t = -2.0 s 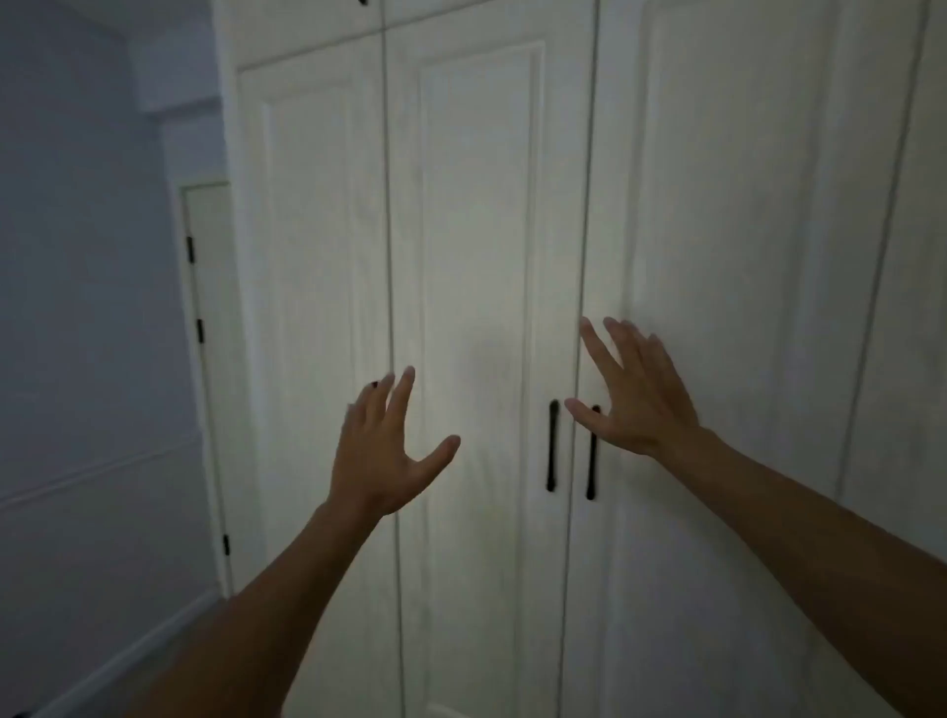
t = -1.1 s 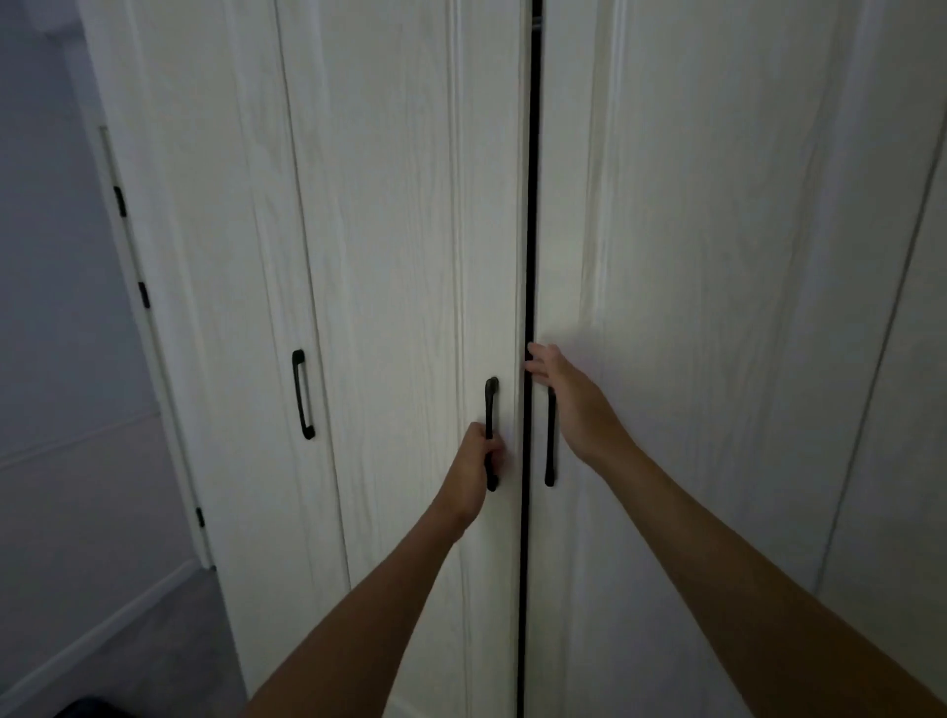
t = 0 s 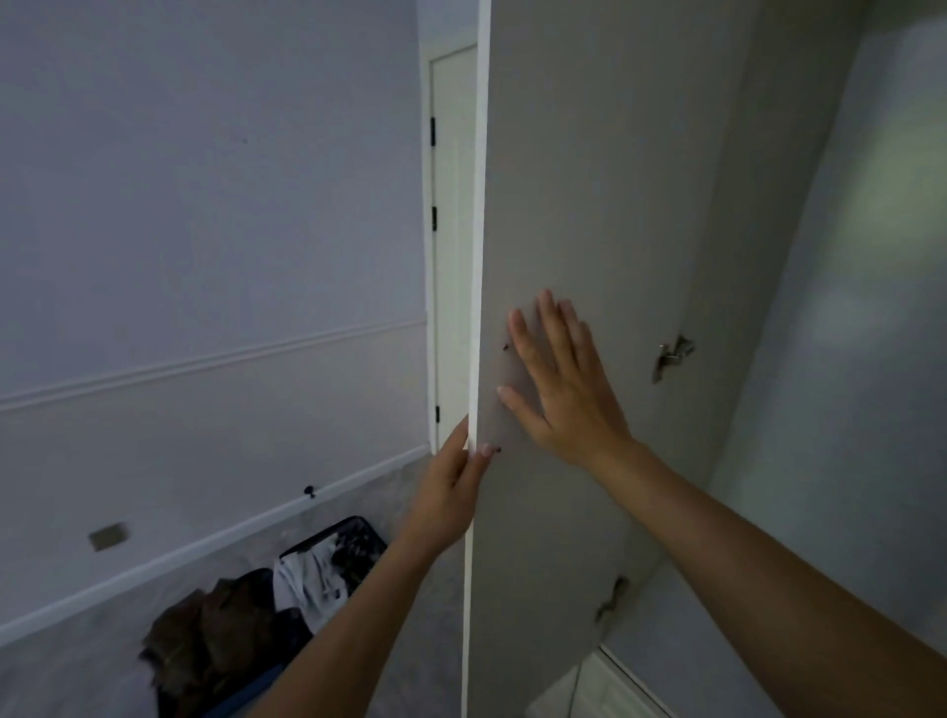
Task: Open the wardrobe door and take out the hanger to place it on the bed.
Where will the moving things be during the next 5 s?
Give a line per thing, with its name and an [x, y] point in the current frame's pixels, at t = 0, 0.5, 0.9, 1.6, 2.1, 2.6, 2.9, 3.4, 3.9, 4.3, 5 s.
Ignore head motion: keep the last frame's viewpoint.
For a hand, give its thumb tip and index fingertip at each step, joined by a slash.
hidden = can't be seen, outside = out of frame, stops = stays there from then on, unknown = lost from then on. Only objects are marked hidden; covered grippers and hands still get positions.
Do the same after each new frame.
white wardrobe door: [577, 355] [583, 365] outside stops
left hand: [489, 441]/[494, 408] [473, 449]/[476, 425] [716, 508]/[715, 529] outside unknown
right hand: [505, 386]/[522, 313] [547, 378]/[552, 319] outside outside unknown

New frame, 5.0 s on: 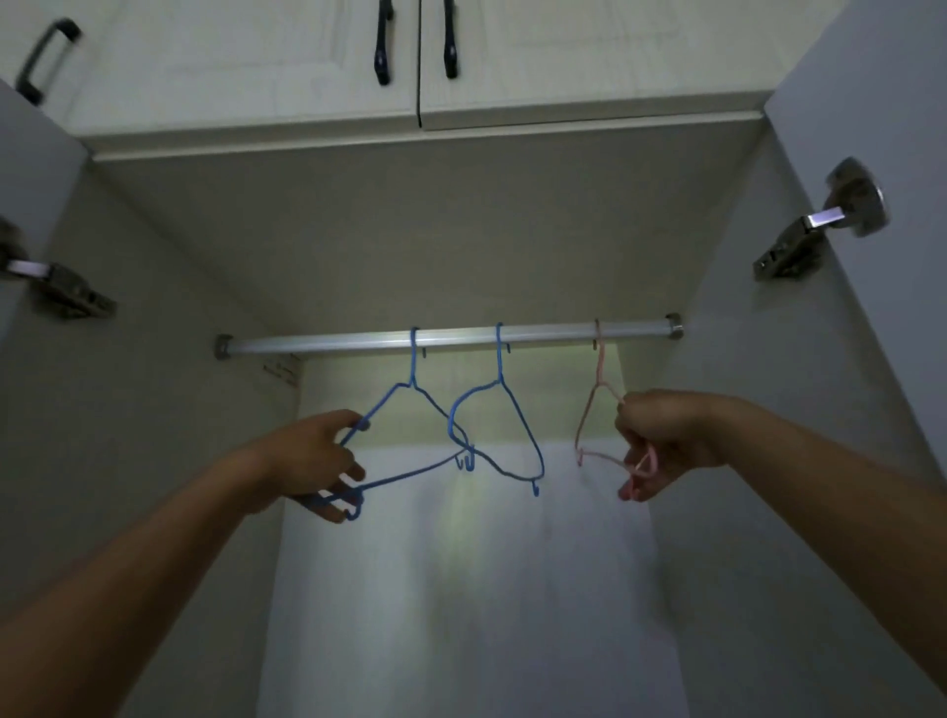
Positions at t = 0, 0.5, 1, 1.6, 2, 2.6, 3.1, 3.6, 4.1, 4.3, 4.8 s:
pair of blue hangers: [411, 437] [466, 428] [461, 418] [475, 408] [459, 383] outside outside hidden hidden hidden hidden
pink hanger: [610, 429] [498, 438] [491, 427] [499, 413] [491, 382] outside outside hidden hidden hidden hidden
left hand: [345, 464]/[369, 432] [441, 390]/[448, 409] [442, 429]/[441, 416] [414, 405]/[425, 391] [370, 411]/[376, 394] outside unknown
right hand: [645, 442]/[629, 440] [497, 406]/[491, 409] [492, 432]/[471, 433] [536, 454]/[537, 445] [545, 412]/[558, 392] outside outside unknown

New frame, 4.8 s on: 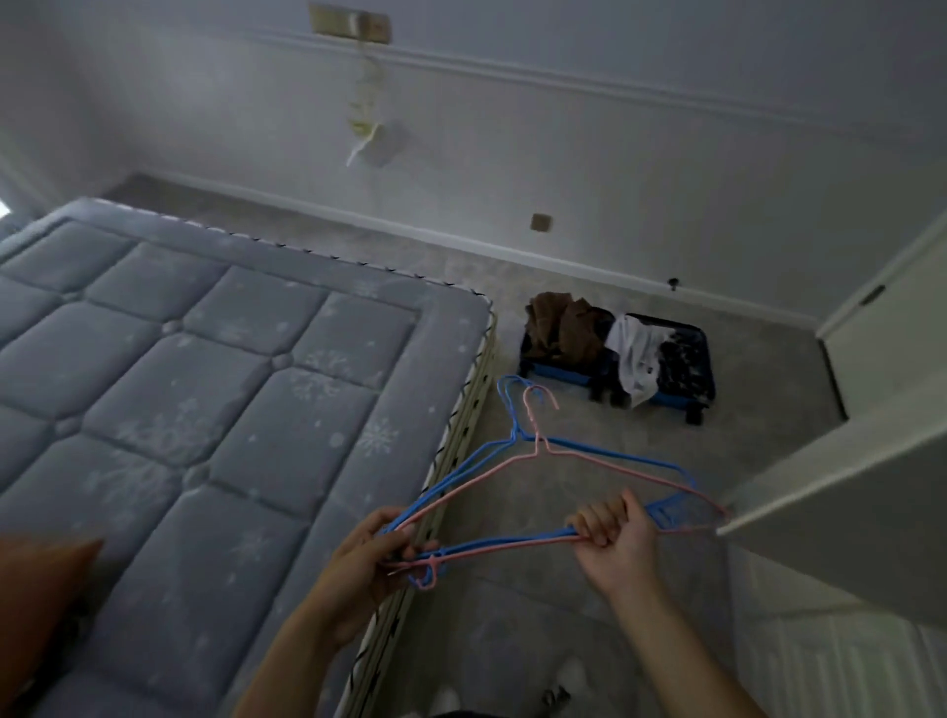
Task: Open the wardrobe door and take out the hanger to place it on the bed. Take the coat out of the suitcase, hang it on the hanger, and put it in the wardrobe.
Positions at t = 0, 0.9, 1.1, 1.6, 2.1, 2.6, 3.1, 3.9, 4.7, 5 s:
pair of blue hangers: [533, 490] [392, 302] [345, 281] [219, 322] [174, 368] stops
pink hanger: [550, 496] [402, 302] [355, 281] [228, 322] [186, 368] [186, 376] stops
left hand: [413, 537]/[420, 526] [339, 376]/[337, 370] [301, 368]/[303, 356] [181, 386]/[183, 383] [142, 437]/[136, 452] [170, 457]/[141, 463] [331, 388]/[323, 400] [526, 282]/[531, 287] [581, 247]/[583, 252] [572, 293]/[576, 293]
right hand: [616, 490]/[623, 525] [430, 277]/[441, 283] [388, 252]/[384, 264] [256, 314]/[259, 305] [209, 355]/[210, 350] [250, 321]/[248, 334] [398, 282]/[389, 292] [624, 280]/[614, 284] [659, 256]/[651, 260] [633, 299]/[629, 301]

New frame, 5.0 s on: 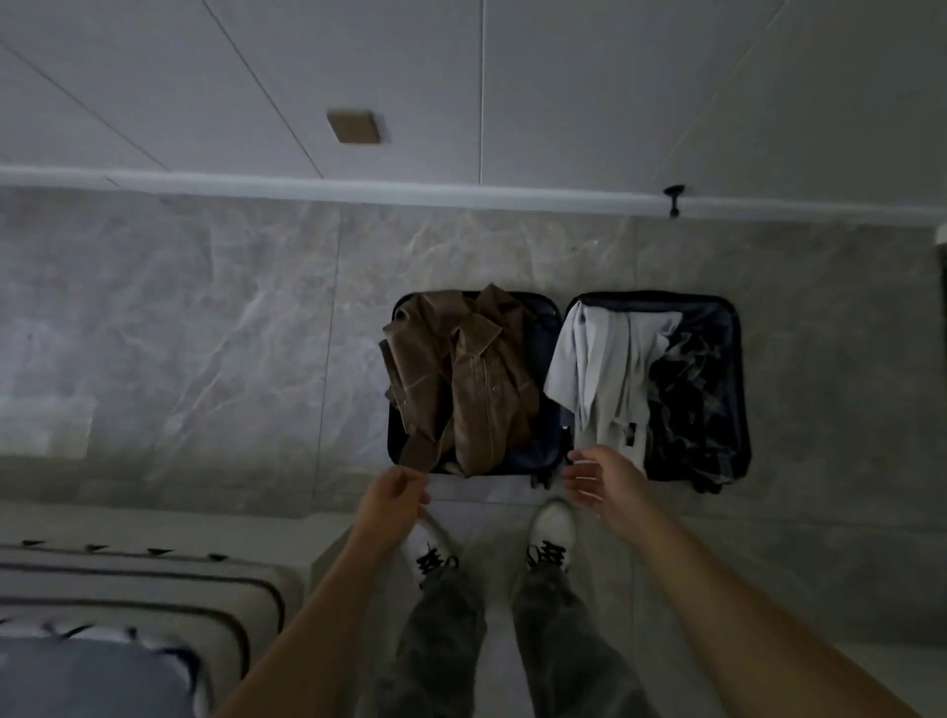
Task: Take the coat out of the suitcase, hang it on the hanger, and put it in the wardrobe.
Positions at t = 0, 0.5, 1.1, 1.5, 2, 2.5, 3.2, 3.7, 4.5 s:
brown leather jacket: [460, 379] [460, 379] [465, 376] [469, 388] [475, 396] [170, 712] hidden hidden outside
left hand: [417, 487]/[426, 494] [446, 398]/[403, 380] [478, 387]/[461, 386] [484, 403]/[473, 394] [484, 430]/[463, 402] outside unknown
right hand: [579, 459]/[568, 466] [498, 388]/[532, 363] [480, 383]/[496, 368] [487, 392]/[494, 381] [489, 405]/[497, 377] outside/[256, 513] unknown

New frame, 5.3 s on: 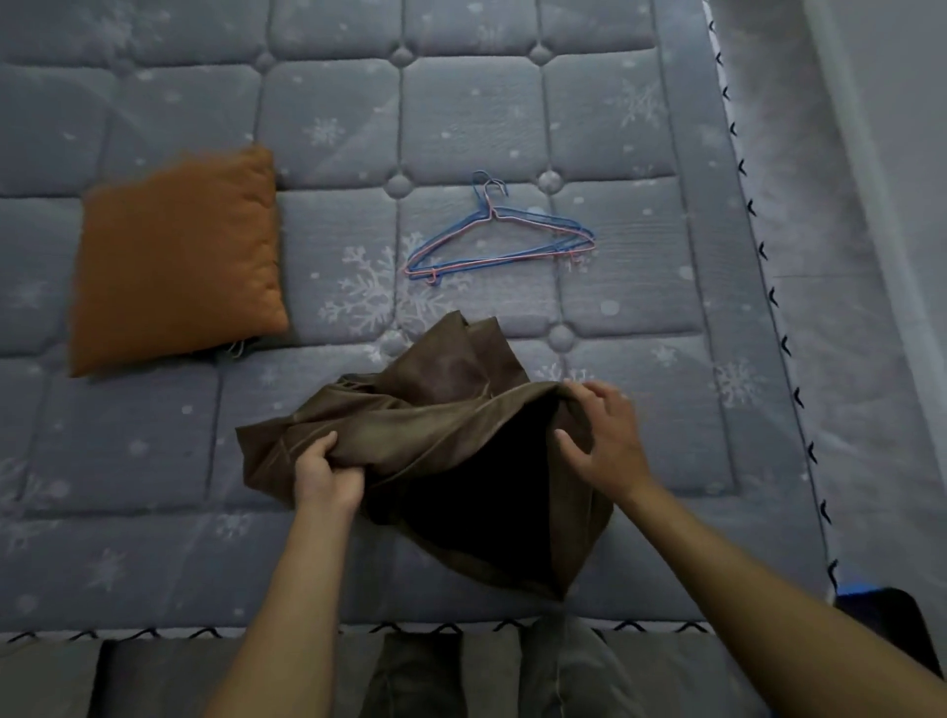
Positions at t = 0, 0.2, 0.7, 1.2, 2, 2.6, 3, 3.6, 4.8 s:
brown leather jacket: [451, 452] [437, 453] [404, 463] [406, 471] [437, 518] [491, 644] hidden hidden [498, 419]
left hand: [348, 437]/[350, 415] [331, 432]/[343, 416] [304, 410]/[302, 398] [457, 447]/[427, 452] [346, 477]/[351, 456] [272, 392]/[235, 438] unknown
right hand: [561, 433]/[572, 386] [526, 415]/[524, 375] [495, 367]/[499, 377] [498, 404]/[502, 416] [517, 424]/[520, 421] [546, 374]/[545, 357] [707, 127]/[680, 178] unknown

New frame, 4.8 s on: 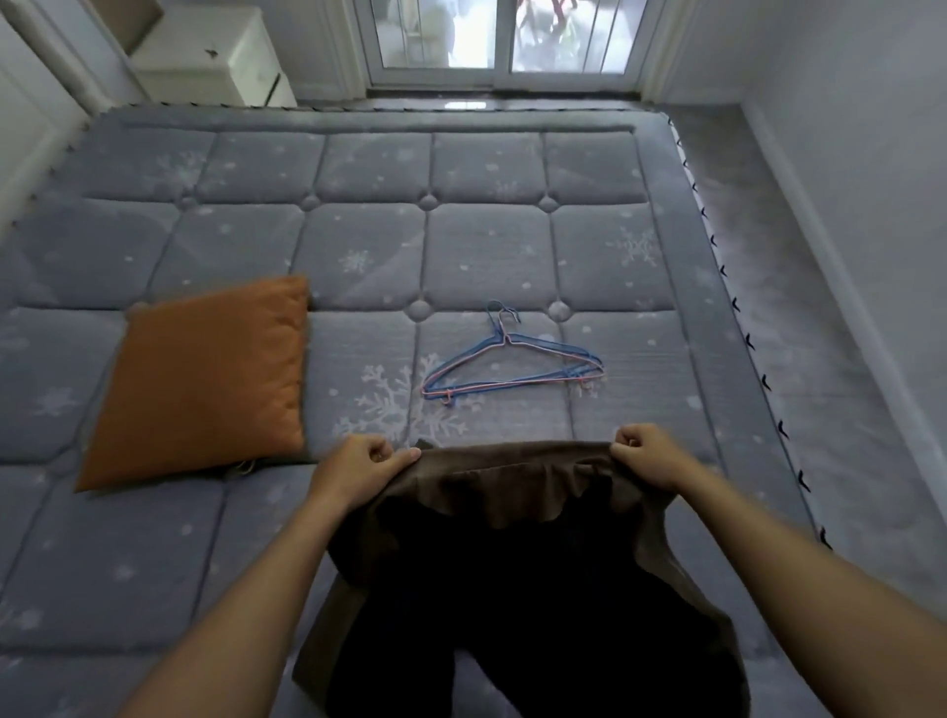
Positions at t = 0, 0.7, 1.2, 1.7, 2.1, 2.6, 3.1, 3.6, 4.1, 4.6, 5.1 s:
pink hanger: [513, 367] [513, 367] [510, 369] [547, 399] [541, 418] [526, 478] [544, 495] [569, 505] [696, 517] [710, 593] outside
brown leather jacket: [518, 577] [501, 541] [508, 546] [489, 531] [479, 543] [493, 560] [500, 555] [570, 634] hidden outside outside
left hand: [416, 450]/[373, 474] [423, 400]/[416, 405] [428, 399]/[424, 398] [495, 447]/[490, 437] [421, 439]/[425, 439] [396, 432]/[387, 440] [413, 386]/[401, 405] [577, 460]/[559, 456] outside/[851, 717] outside/[797, 484] unknown
right hand: [611, 453]/[628, 461] [564, 470]/[574, 446] [563, 464]/[572, 446] [509, 398]/[518, 420] [517, 442]/[520, 445] [527, 507]/[532, 530] [571, 523]/[582, 560] [615, 553]/[612, 599] [802, 629]/[728, 647] [858, 557]/[695, 684] [556, 528]/[534, 527]

